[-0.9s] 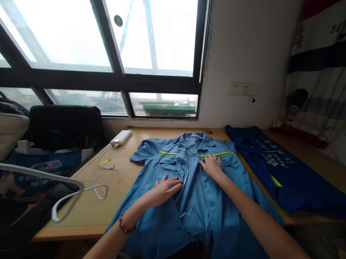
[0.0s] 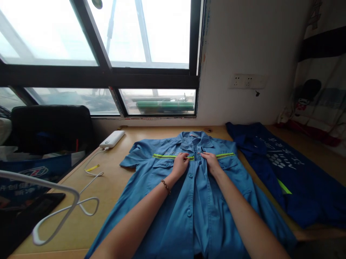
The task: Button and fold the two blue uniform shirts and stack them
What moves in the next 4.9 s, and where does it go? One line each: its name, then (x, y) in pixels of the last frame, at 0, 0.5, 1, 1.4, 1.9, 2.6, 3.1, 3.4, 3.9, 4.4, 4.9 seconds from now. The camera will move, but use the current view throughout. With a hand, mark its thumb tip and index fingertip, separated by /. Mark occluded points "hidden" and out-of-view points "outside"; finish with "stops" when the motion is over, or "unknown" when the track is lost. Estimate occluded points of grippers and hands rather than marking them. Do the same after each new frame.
left hand: (189, 159)/(191, 156) (193, 155)/(192, 156) (193, 154)/(191, 156) (191, 153)/(189, 155) (191, 153)/(187, 151) (192, 155)/(187, 150) (192, 156)/(189, 150) (190, 152)/(188, 145) (186, 155)/(186, 153) (188, 170)/(187, 169) (191, 166)/(190, 167)
right hand: (199, 154)/(197, 155) (195, 155)/(193, 154) (195, 153)/(193, 154) (194, 156)/(192, 154) (197, 157)/(193, 152) (197, 158)/(194, 151) (198, 158)/(194, 153) (194, 171)/(195, 169) (196, 171)/(196, 170) unknown

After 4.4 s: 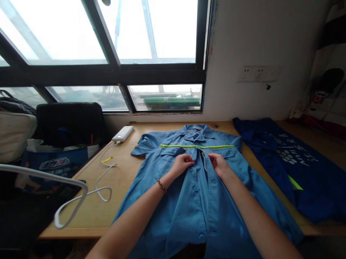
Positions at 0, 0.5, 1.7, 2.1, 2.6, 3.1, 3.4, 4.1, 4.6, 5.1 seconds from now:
light blue uniform shirt: (198, 179) (199, 179) (198, 179) (198, 180) (197, 172) (198, 173) (200, 174) (200, 175) stops
left hand: (195, 163)/(194, 162) (198, 159)/(197, 160) (197, 160)/(192, 155) (198, 160)/(195, 152) (195, 147)/(194, 141) (193, 155)/(193, 148) (199, 169)/(199, 167) (199, 165)/(197, 164) (197, 159)/(196, 163) (196, 164)/(192, 160)

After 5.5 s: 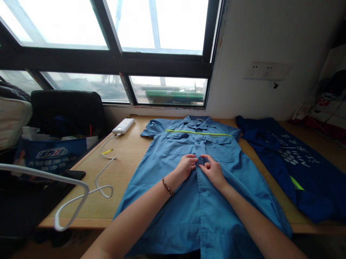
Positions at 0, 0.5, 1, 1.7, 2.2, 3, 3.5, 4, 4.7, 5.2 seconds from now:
light blue uniform shirt: (200, 171) (200, 172) (200, 171) (198, 160) (201, 162) (197, 160) stops
left hand: (198, 161)/(194, 156) (202, 162)/(196, 156) (199, 159)/(194, 152) (199, 148)/(195, 143) (199, 160)/(198, 161) (202, 169)/(199, 168) (203, 164)/(199, 164) (202, 163)/(195, 164) (199, 163)/(193, 160) (199, 165)/(195, 159)
right hand: (201, 165)/(200, 157) (202, 166)/(199, 156) (203, 161)/(208, 151) (198, 170)/(203, 168) (207, 168)/(205, 171) (206, 166)/(203, 168) (205, 161)/(202, 162) (200, 168)/(200, 167) (197, 171)/(200, 174) (201, 172)/(200, 168)

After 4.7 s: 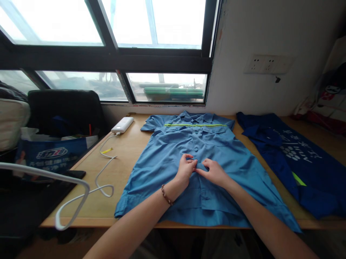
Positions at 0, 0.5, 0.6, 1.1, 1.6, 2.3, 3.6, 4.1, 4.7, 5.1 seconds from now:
light blue uniform shirt: (198, 157) (198, 156) (198, 157) (198, 157) (198, 156) (196, 150) stops
left hand: (199, 160)/(193, 158) (199, 163)/(195, 157) (200, 164)/(195, 157) (200, 165)/(197, 156) (202, 165)/(200, 159) (193, 149)/(196, 143) (203, 176)/(199, 174) (203, 167)/(197, 168) (200, 163)/(196, 162) (200, 163)/(196, 162)
right hand: (197, 169)/(200, 172) (201, 169)/(201, 166) (202, 170)/(200, 167) (203, 160)/(202, 160) (204, 162)/(202, 161) (203, 175)/(199, 169) (213, 156)/(208, 160) (205, 162)/(204, 171) (205, 161)/(206, 169) (208, 159)/(203, 165)

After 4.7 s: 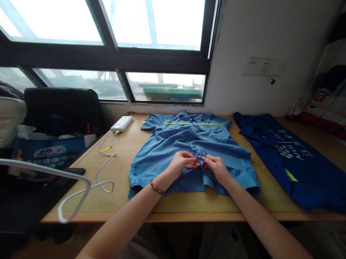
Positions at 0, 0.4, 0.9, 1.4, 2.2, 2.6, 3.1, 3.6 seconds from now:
left hand: (198, 159)/(194, 159) (198, 159)/(195, 159) (201, 158)/(197, 161) (199, 160)/(194, 158) (196, 157)/(190, 154) (196, 159)/(191, 154) (197, 160)/(193, 146) (199, 159)/(197, 157)
right hand: (203, 158)/(203, 166) (205, 156)/(201, 161) (200, 163)/(201, 166) (199, 165)/(200, 165) (198, 163)/(196, 156) stops

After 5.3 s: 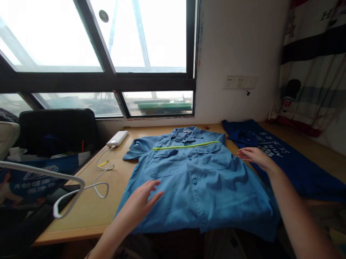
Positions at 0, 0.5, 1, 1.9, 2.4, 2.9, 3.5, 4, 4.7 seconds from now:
light blue uniform shirt: (192, 176) (188, 170) (188, 168) (189, 171) (189, 171) (192, 172) stops
left hand: (161, 193)/(163, 185) (171, 147)/(167, 143) (171, 146)/(166, 142) (171, 146)/(166, 143) (171, 146)/(166, 143) (146, 140)/(141, 140) (129, 141)/(131, 138) unknown
right hand: (243, 153)/(241, 152) (222, 131)/(220, 132) (241, 124)/(239, 122) (212, 133)/(211, 131) (209, 142)/(211, 140) (205, 139)/(209, 136) stops

